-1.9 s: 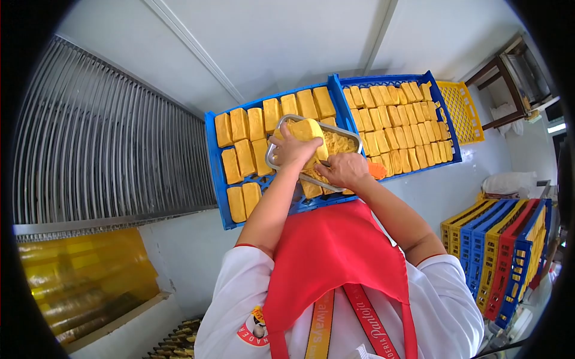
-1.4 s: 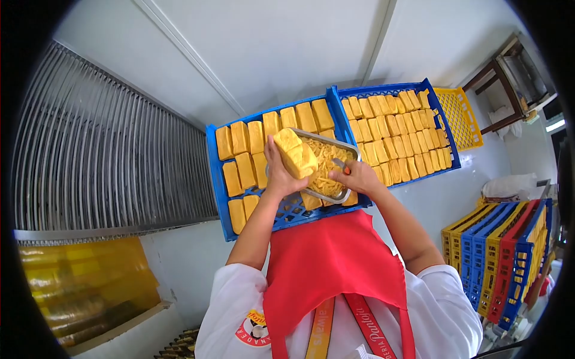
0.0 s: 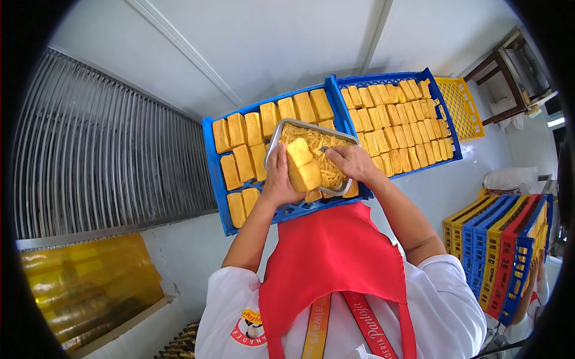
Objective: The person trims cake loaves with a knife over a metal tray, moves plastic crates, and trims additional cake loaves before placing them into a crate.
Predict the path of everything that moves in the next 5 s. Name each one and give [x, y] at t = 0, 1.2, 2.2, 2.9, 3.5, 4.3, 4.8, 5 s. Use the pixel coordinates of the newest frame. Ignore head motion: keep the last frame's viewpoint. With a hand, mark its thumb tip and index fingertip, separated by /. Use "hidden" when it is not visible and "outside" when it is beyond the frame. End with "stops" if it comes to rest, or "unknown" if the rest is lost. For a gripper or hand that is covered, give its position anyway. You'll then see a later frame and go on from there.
orange-handled knife: [336, 155] [328, 162] [332, 156] [364, 187] [395, 166] [406, 171] [405, 180] [402, 185]
metal tray of cake trimmings: [314, 155] [314, 155] [314, 155] [310, 157] [340, 110] [358, 120] [358, 129] [355, 128]
pair of yellow cake loaves: [303, 165] [312, 174] [313, 173] [279, 201] [275, 197] stops
left hand: [307, 188]/[281, 143] [312, 194]/[296, 150] [315, 193]/[299, 147] [288, 201]/[257, 189] [312, 184]/[295, 175] [315, 148]/[284, 137] [317, 148]/[282, 132] [321, 146]/[290, 125]
right hand: [327, 153]/[336, 159] [311, 164]/[330, 167] [323, 153]/[333, 161] [347, 173]/[352, 171] [388, 138]/[389, 140] [403, 146]/[403, 145] [403, 157]/[405, 156] [402, 157]/[403, 155]

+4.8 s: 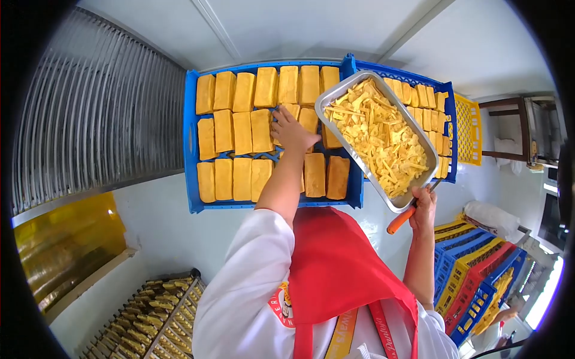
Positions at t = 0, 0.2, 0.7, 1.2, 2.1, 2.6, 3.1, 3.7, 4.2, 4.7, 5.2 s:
orange-handled knife: [409, 212] [405, 219] [313, 218] [288, 228] [252, 187] [250, 178] [253, 181] [234, 178] [227, 177] [245, 179] [259, 211]
metal tray of cake trimmings: [377, 137] [376, 138] [276, 152] [234, 161] stops
pair of yellow cake loaves: [298, 126] [304, 125] [166, 167] [200, 193] [202, 214] [209, 201] [209, 195] [198, 176] [204, 159] [202, 172] [198, 172]
left hand: [317, 136]/[280, 106] [323, 137]/[291, 101] [149, 158]/[172, 143] [179, 170]/[213, 162] [197, 175]/[230, 186] [201, 161]/[233, 171] [199, 158]/[232, 169] [197, 160]/[219, 150] [202, 151]/[204, 155] [181, 150]/[212, 145] [175, 161]/[204, 146]
right hand: [416, 188]/[417, 185] [417, 190]/[417, 186] [309, 187]/[311, 189] [258, 208]/[268, 218] [226, 216]/[239, 186] [218, 205]/[235, 175] [219, 195]/[244, 183] [213, 189]/[242, 180] [209, 188]/[236, 184] [237, 176]/[252, 179] [228, 170]/[240, 195]

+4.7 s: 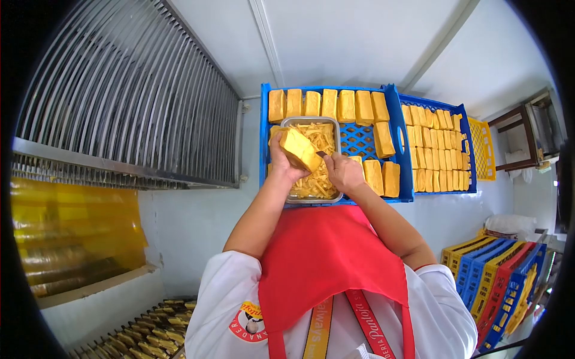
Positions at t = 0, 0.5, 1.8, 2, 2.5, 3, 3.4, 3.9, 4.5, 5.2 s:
orange-handled knife: [331, 162] [341, 188] [331, 160] [328, 164] [328, 170] [327, 150] [321, 159] [322, 161] [320, 158] [316, 162]
pair of yellow cake loaves: [299, 150] [297, 149] [302, 155] [304, 157] [305, 157] [304, 172] [303, 173] [304, 173] [303, 176] [300, 178]
left hand: [280, 132]/[303, 134] [273, 140]/[297, 134] [303, 183]/[284, 132] [302, 184]/[290, 138] [302, 182]/[292, 137] [299, 198]/[285, 143] [299, 201]/[284, 146] [297, 198]/[288, 146] [298, 198]/[288, 150] [296, 201]/[282, 154]
right hand: [327, 157]/[334, 164] [319, 153]/[323, 177] [317, 185]/[334, 166] [314, 189]/[334, 166] [313, 177]/[332, 178] [316, 177]/[330, 154] [310, 176]/[325, 168] [310, 176]/[329, 164] [312, 156]/[324, 161] [310, 162]/[323, 168]

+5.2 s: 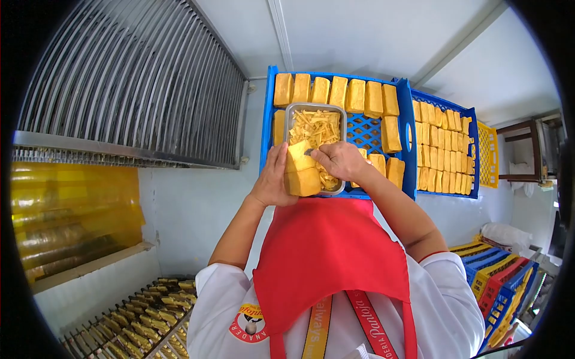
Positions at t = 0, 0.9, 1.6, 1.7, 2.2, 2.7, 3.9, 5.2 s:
orange-handled knife: [320, 154] [319, 163] [421, 179] [418, 185] [401, 187] [412, 188] [339, 152] [330, 171]
pair of yellow cake loaves: [302, 169] [301, 176] [372, 125] [365, 130] stops
pair of yellow cake loaves: [368, 166] [368, 166] [368, 166] [368, 166] [370, 169] [371, 170] [324, 169] [304, 156]
left hand: [296, 192]/[285, 143] [300, 202]/[283, 147] [387, 130]/[359, 105] [384, 136]/[361, 111] [386, 171]/[353, 151] [386, 175]/[362, 142] [323, 193]/[308, 136] [314, 183]/[279, 127]
right hand: [313, 154]/[327, 161] [312, 161]/[319, 162] [413, 172]/[416, 173] [411, 179]/[414, 180] [393, 177]/[392, 169] [404, 181]/[402, 174] [334, 153]/[342, 155] [319, 186]/[332, 183]

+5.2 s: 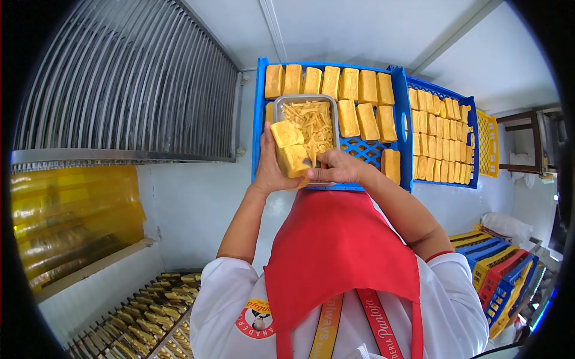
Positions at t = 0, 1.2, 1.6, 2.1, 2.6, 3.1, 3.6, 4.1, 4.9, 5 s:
orange-handled knife: [320, 165] [325, 144] [333, 140] [308, 148] [308, 156] [318, 170] [309, 177] [313, 151] [323, 173] [320, 161]
pair of yellow cake loaves: [293, 150] [292, 155] [291, 158] [286, 151] [285, 136] [275, 136] [278, 134] [271, 137] [269, 144] [264, 144]
left hand: [304, 177]/[266, 122] [286, 133]/[297, 133] [294, 144]/[279, 130] [270, 131]/[291, 130] [275, 127]/[287, 127] [254, 134]/[278, 123] [253, 136]/[273, 121] [243, 137]/[269, 123] [239, 143]/[265, 125] [235, 144]/[260, 126]
right hand: [308, 181]/[323, 177] [311, 145]/[323, 146] [312, 129]/[323, 133] [291, 153]/[312, 150] [287, 160]/[310, 156] [304, 144]/[305, 152] [295, 140]/[295, 162] [304, 144]/[308, 160] [300, 142]/[306, 167] [300, 146]/[312, 160]

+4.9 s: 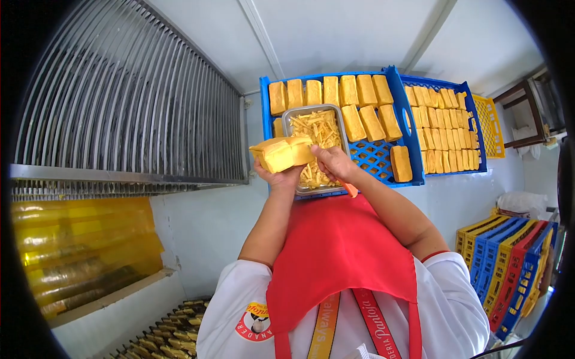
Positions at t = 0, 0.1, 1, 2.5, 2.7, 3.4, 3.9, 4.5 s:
orange-handled knife: [338, 175] [333, 164] [375, 162] [387, 150] [365, 158] [344, 185] [344, 160] [319, 162]
pair of yellow cake loaves: [283, 153] [278, 154] [326, 148] [366, 162] stops
single yellow cake loaf: [401, 163] [401, 163] [401, 163] [356, 140] [322, 153] [310, 162] [295, 162] [295, 158]
left hand: [255, 155]/[277, 137] [250, 157]/[272, 138] [325, 141]/[304, 127] [368, 158]/[352, 125] [330, 165]/[311, 142] [314, 169]/[300, 154] [277, 148]/[291, 148] [273, 151]/[287, 147]
right hand: [313, 147]/[321, 172] [313, 152]/[326, 164] [356, 136]/[352, 136] [372, 155]/[371, 133] [347, 149]/[354, 149] [317, 159]/[324, 170] [329, 153]/[339, 158] [310, 158]/[322, 166]

